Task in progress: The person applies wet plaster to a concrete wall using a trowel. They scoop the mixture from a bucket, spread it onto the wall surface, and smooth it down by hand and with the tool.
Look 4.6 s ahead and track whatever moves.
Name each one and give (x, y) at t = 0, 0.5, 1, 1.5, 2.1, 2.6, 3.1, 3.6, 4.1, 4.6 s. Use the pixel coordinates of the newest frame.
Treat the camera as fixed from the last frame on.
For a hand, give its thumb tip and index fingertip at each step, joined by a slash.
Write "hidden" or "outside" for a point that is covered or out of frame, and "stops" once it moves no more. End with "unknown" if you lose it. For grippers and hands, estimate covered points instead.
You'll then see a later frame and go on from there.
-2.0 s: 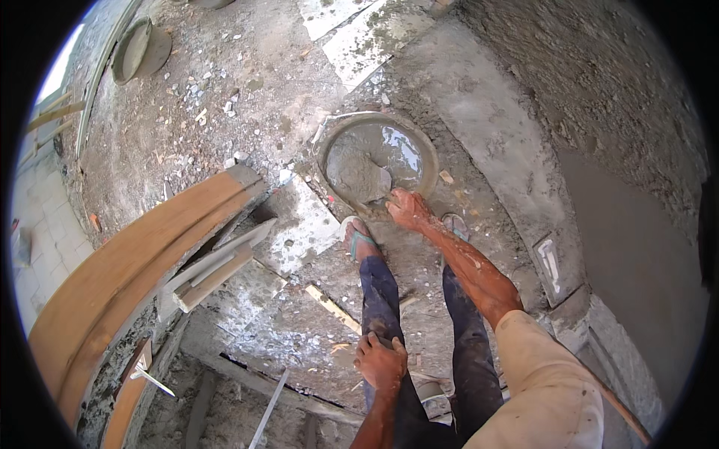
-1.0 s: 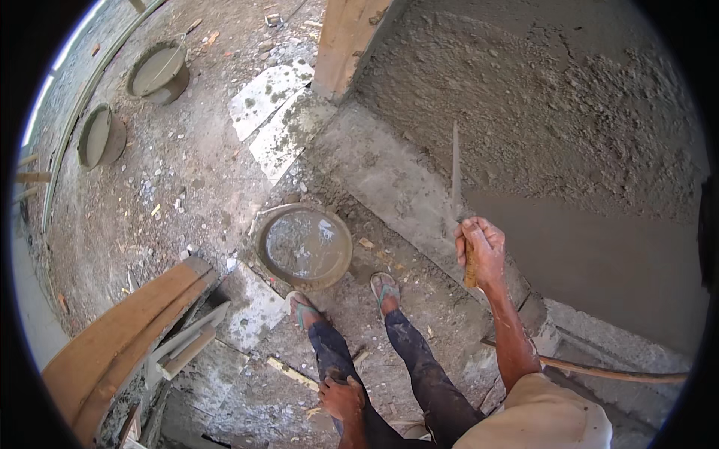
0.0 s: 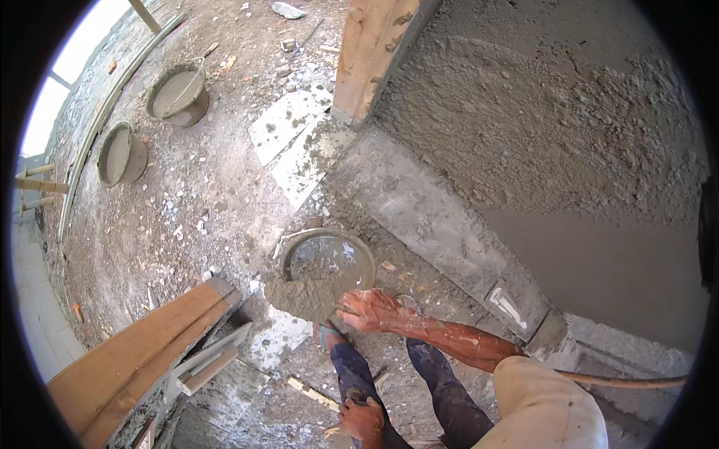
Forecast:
pointed metal trowel with wooden handle: (318, 301) (539, 70) (361, 255) (342, 290) (488, 125) (399, 247) (329, 283) (327, 327) hidden (354, 258)
left hand: (373, 401)/(350, 402) (371, 399)/(350, 401) (372, 404)/(350, 403) (368, 404)/(346, 405) (374, 392)/(352, 396) (370, 395)/(348, 397) (371, 402)/(349, 403) (378, 402)/(352, 399) (390, 400)/(350, 401) (374, 404)/(351, 405)
right hand: (346, 315)/(349, 301) (529, 111)/(523, 128) (372, 282)/(373, 274) (358, 303)/(364, 296) (534, 138)/(529, 152) (416, 272)/(419, 265) (345, 297)/(350, 291) (375, 332)/(376, 317) (643, 52)/(640, 76) (374, 275)/(378, 266)

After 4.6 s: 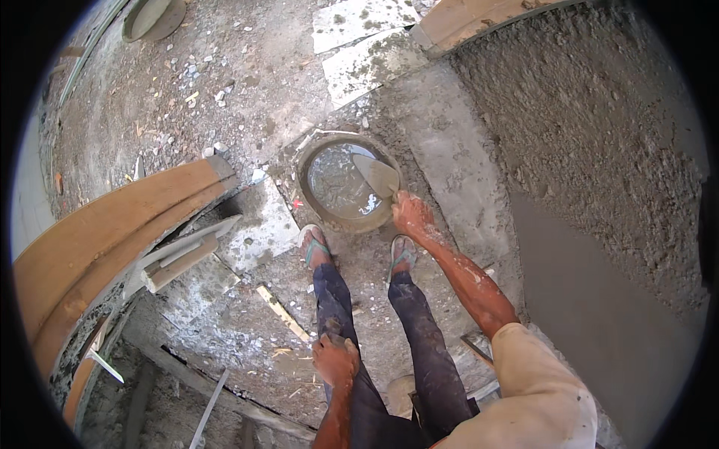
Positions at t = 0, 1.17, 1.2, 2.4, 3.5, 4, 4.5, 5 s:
pointed metal trowel with wooden handle: (384, 182) hidden hidden (342, 195) hidden (406, 226) (353, 204) (354, 247)
left hand: (350, 343)/(326, 336) (369, 336)/(344, 319) (370, 337)/(343, 321) (340, 342)/(321, 331) (346, 330)/(332, 319) (367, 351)/(331, 338) (351, 351)/(325, 343) (355, 348)/(327, 334)

